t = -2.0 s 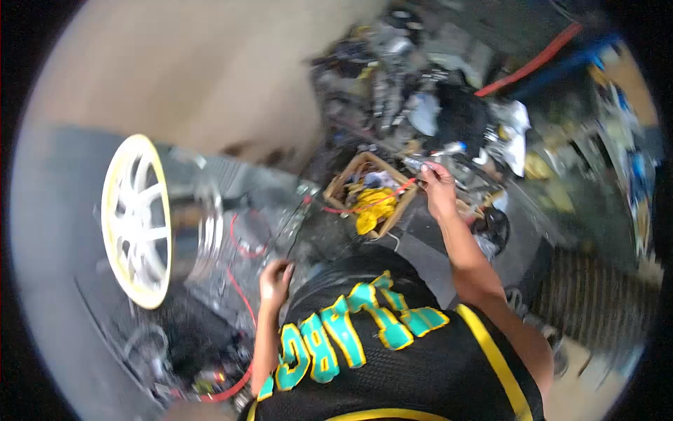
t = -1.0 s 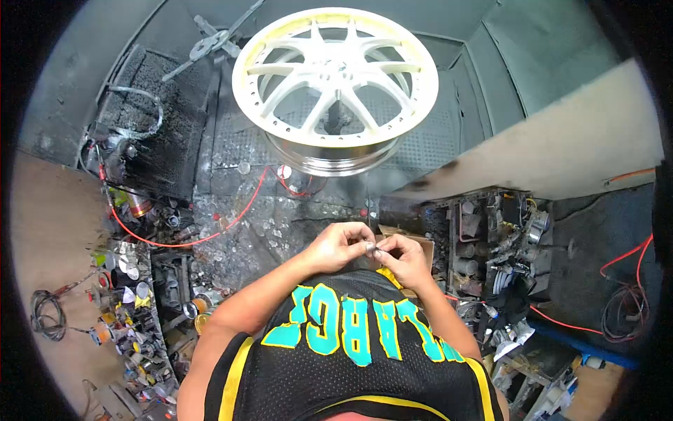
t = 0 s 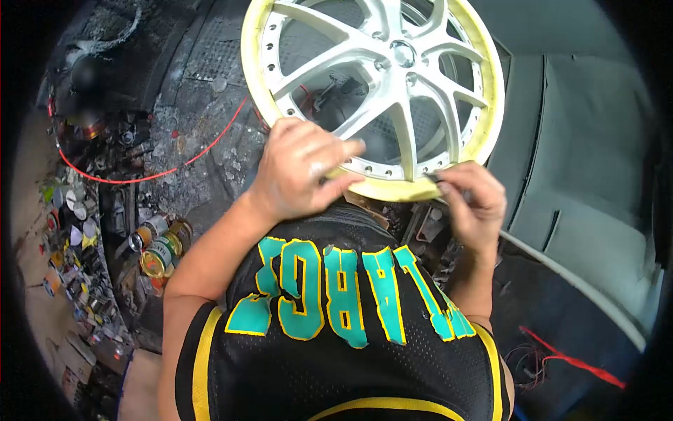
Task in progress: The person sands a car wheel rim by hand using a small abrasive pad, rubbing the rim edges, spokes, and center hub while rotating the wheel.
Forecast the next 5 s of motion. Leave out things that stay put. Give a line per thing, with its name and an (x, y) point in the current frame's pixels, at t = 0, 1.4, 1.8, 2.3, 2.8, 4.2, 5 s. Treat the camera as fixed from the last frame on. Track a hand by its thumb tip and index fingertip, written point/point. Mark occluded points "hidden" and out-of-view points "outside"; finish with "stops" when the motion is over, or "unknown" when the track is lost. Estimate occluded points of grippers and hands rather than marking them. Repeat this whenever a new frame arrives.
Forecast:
small gray abrasive pad: (434, 179) (275, 96) (277, 102) (278, 104) (282, 101) (282, 102) (283, 111)
left hand: (359, 181)/(352, 158) (279, 33)/(289, 18) (277, 31)/(287, 20) (277, 34)/(286, 24) (278, 33)/(288, 24) (273, 40)/(286, 29) (276, 46)/(288, 36)
right hand: (434, 185)/(434, 176) (293, 95)/(279, 96) (295, 96)/(285, 111) (295, 98)/(284, 113) (301, 89)/(289, 104) (305, 95)/(292, 103) (298, 106)/(290, 114)

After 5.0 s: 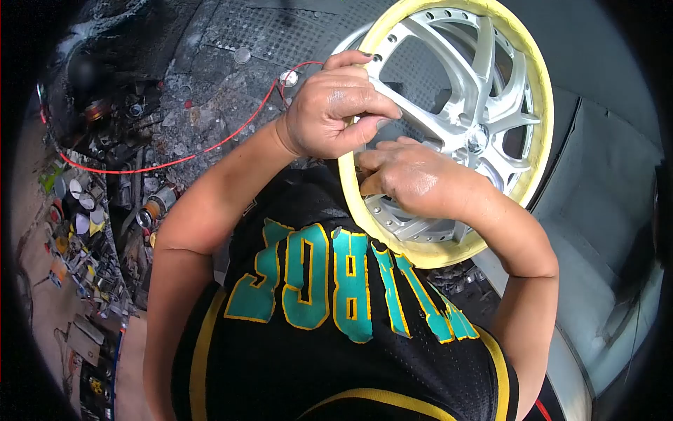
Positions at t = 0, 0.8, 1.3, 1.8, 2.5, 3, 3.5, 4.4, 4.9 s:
small gray abrasive pad: (363, 189) (376, 186) (385, 178) (387, 175) (362, 202) (364, 202) (367, 201) (497, 224) (395, 274)
left hand: (372, 121)/(392, 118) (372, 120)/(391, 117) (365, 126)/(385, 124) (364, 132)/(383, 130) (366, 126)/(384, 125) (366, 123)/(384, 123) (367, 127)/(383, 126) (368, 147)/(387, 145) (380, 282)/(379, 273)
right hand: (382, 193)/(369, 192) (396, 188)/(386, 185) (404, 180)/(392, 179) (407, 185)/(396, 180) (383, 205)/(373, 203) (388, 207)/(378, 205) (390, 209)/(381, 204) (497, 229)/(497, 221) (396, 287)/(404, 276)

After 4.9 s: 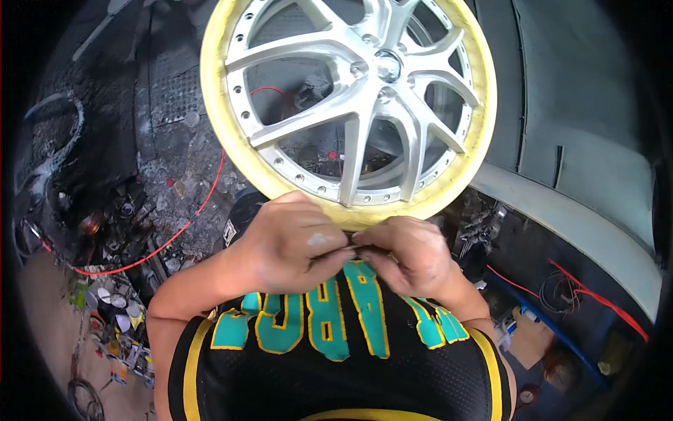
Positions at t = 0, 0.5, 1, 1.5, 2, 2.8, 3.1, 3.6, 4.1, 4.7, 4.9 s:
silver wheel rim with yellow taped edge: (360, 80) (360, 80) (360, 80) (360, 80) (360, 80) (369, 99) (368, 107) (373, 111) (372, 110) (371, 103) (373, 100)
small gray abrasive pad: (352, 246) (332, 255) (346, 254) (351, 256) (389, 213) (359, 223) (364, 217) (375, 219) (337, 216) (351, 234) (353, 236)
left hand: (342, 260)/(333, 251) (324, 274)/(318, 257) (324, 263)/(314, 257) (325, 260)/(322, 253) (270, 206)/(269, 182) (285, 200)/(288, 207) (249, 186)/(262, 197) (259, 168)/(271, 177) (258, 169)/(267, 176) (266, 174)/(276, 173) (273, 183)/(286, 188)
right hand: (364, 259)/(360, 244) (340, 272)/(351, 258) (336, 271)/(343, 245) (343, 273)/(345, 247) (392, 227)/(379, 214) (377, 235)/(359, 225) (383, 231)/(365, 221) (393, 233)/(376, 222) (355, 235)/(358, 228) (383, 246)/(360, 237) (380, 250)/(360, 237)

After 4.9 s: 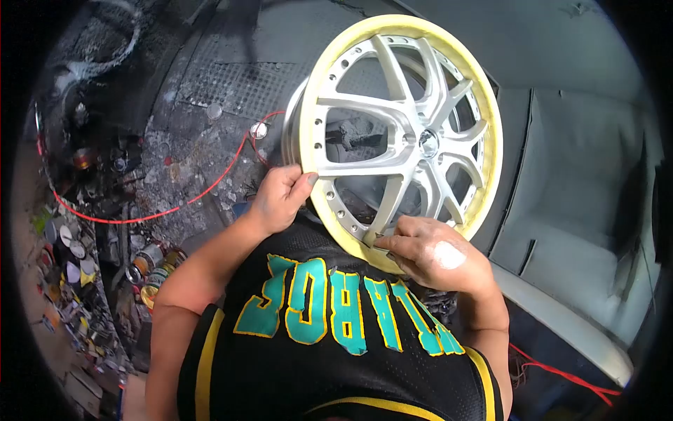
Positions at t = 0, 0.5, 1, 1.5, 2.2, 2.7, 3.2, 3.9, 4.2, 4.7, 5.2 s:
silver wheel rim with yellow taped edge: (405, 143) (412, 146) (420, 152) (425, 150) stops
small gray abrasive pad: (375, 241) (433, 215) (364, 275) (442, 206) (423, 176) (423, 174) (430, 177) (433, 186) (425, 178) (424, 184) (417, 185)
left hand: (312, 176)/(317, 188) (312, 222)/(310, 227) (310, 174)/(310, 183) (307, 169)/(305, 184) (308, 173)/(307, 184) (308, 174)/(305, 184) (299, 175)/(297, 184) (302, 173)/(297, 184) (299, 172)/(296, 182) (307, 172)/(298, 183) (307, 171)/(302, 180)
right hand: (397, 258)/(382, 242) (438, 239)/(434, 218) (379, 300)/(363, 279) (436, 236)/(440, 212) (419, 207)/(425, 179) (418, 209)/(425, 180) (425, 205)/(427, 182) (426, 211)/(428, 188) (422, 207)/(423, 182) (417, 215)/(425, 185) (412, 217)/(418, 186)

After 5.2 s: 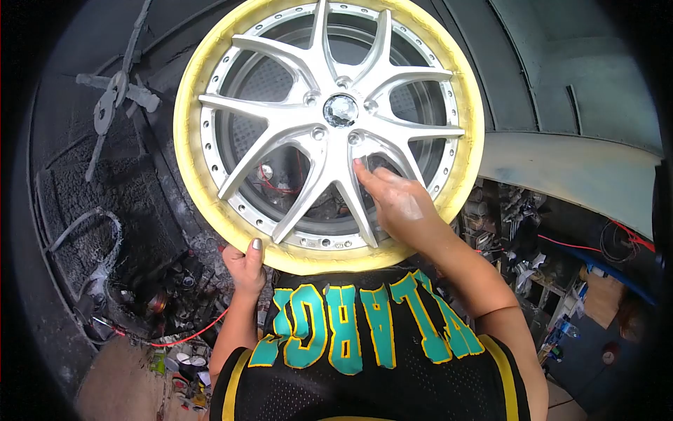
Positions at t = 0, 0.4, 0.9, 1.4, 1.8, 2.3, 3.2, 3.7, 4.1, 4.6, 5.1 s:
silver wheel rim with yellow taped edge: (332, 121) (332, 120) (327, 122) (321, 126) (315, 129) (312, 133) (308, 136) (312, 135) (312, 134) (317, 133) (317, 130)
small gray abrasive pad: (360, 162) (365, 162) (388, 162) (371, 143) (374, 145) (370, 143) (396, 163) (356, 137) (398, 168) (371, 145) (382, 147)
right hand: (382, 195)/(360, 164) (388, 196)/(363, 164) (407, 187)/(386, 161) (403, 174)/(378, 147) (403, 170)/(384, 149) (396, 162)/(374, 143) (417, 179)/(393, 161) (392, 153)/(368, 137) (425, 197)/(405, 174) (401, 175)/(379, 149) (406, 166)/(386, 147)

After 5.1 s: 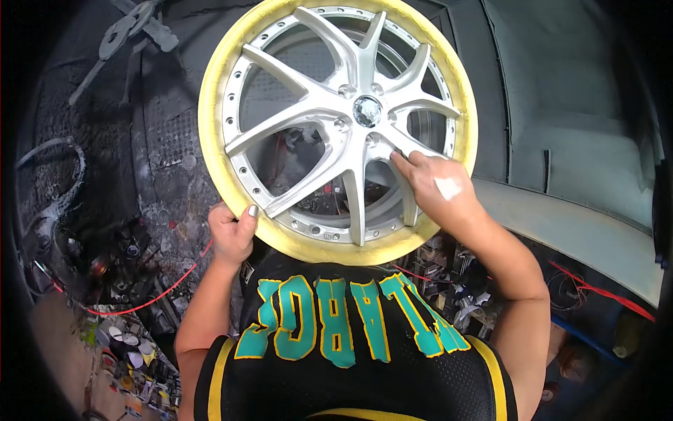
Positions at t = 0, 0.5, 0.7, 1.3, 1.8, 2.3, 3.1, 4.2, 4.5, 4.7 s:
small gray abrasive pad: (396, 154) (379, 142) (408, 186) (390, 179) (376, 162) (377, 159) (391, 156) (386, 158) (381, 145) (385, 183)
left hand: (253, 207)/(261, 212) (253, 207)/(262, 209) (253, 208)/(261, 210) (246, 212)/(249, 222) (256, 215)/(251, 230) (254, 218)/(255, 220) stops
right hand: (413, 175)/(398, 155) (404, 162)/(391, 150) (420, 203)/(412, 189) (392, 213)/(395, 177) (383, 196)/(379, 160) (384, 196)/(376, 159) (390, 197)/(388, 160) (385, 197)/(378, 157) (388, 181)/(381, 146) (407, 201)/(386, 176)

